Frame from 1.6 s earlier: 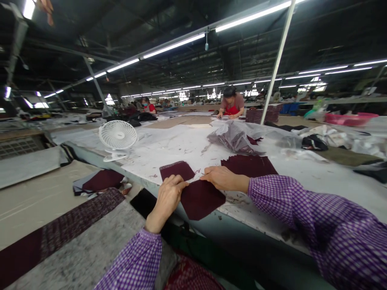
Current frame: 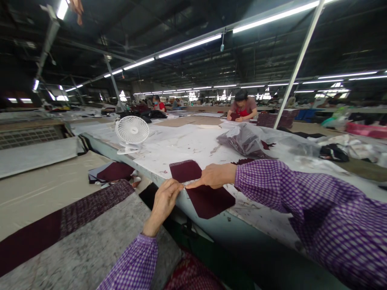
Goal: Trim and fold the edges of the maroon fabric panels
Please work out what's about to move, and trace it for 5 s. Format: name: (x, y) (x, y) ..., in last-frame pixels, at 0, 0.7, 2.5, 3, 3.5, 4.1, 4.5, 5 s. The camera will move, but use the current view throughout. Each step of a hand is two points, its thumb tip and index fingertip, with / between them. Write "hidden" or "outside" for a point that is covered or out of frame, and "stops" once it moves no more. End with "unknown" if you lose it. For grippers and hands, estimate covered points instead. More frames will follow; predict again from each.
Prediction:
maroon fabric panel: (186, 170) (186, 170) hidden (178, 169) (154, 167) (213, 194) (211, 200) (214, 196)
left hand: (181, 187)/(184, 189) (186, 194)/(190, 186) (167, 166)/(166, 169) unknown
right hand: (209, 180)/(188, 185) (224, 179)/(218, 179) unknown

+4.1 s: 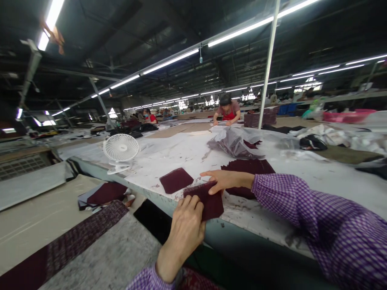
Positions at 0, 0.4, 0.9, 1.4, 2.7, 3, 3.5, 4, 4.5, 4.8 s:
left hand: (202, 216)/(202, 215) (201, 184)/(200, 182) (199, 184)/(204, 182) (201, 183)/(204, 186) (194, 189)/(198, 192) (191, 191)/(193, 188) (187, 194)/(192, 194) (187, 191)/(193, 190) (183, 190)/(189, 188) (184, 190)/(189, 187)
right hand: (208, 194)/(199, 175) (208, 194)/(193, 174) (212, 180)/(209, 182) (211, 182)/(208, 184) (212, 185)/(202, 188) (211, 186)/(200, 188) (211, 186)/(196, 189) (205, 174)/(200, 174) (207, 162)/(202, 160) (194, 185)/(186, 187)

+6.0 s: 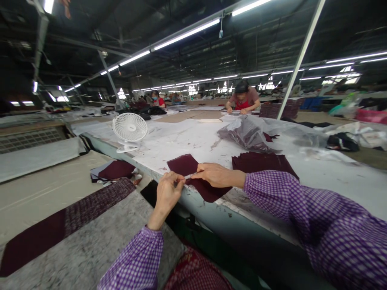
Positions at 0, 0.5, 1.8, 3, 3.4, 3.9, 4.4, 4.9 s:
maroon fabric panel: (183, 165) (183, 165) (184, 162) (213, 195) (211, 196) stops
left hand: (183, 180)/(184, 182) (184, 180)/(185, 182) (185, 172)/(187, 173) (207, 174)/(204, 177) (210, 173)/(209, 170) (203, 174)/(209, 172) (205, 174)/(210, 175) (206, 174)/(210, 175)
right hand: (205, 177)/(190, 179) (205, 177)/(190, 178) (203, 179)/(198, 178) (226, 199)/(218, 196) (226, 200)/(218, 197) (221, 176)/(216, 177) (218, 173)/(210, 171) (217, 173)/(207, 169)

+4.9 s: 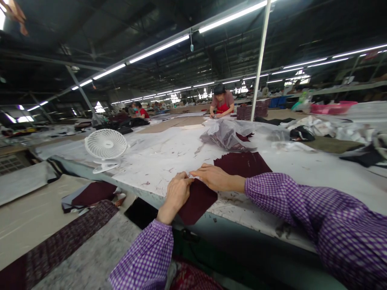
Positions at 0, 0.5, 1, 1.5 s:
left hand: (190, 181)/(195, 182) (178, 188)/(184, 187) (176, 189)/(180, 192) (169, 193)/(173, 193)
right hand: (201, 178)/(191, 177) (206, 181)/(193, 184) (197, 184)/(184, 187) (193, 186)/(177, 191)

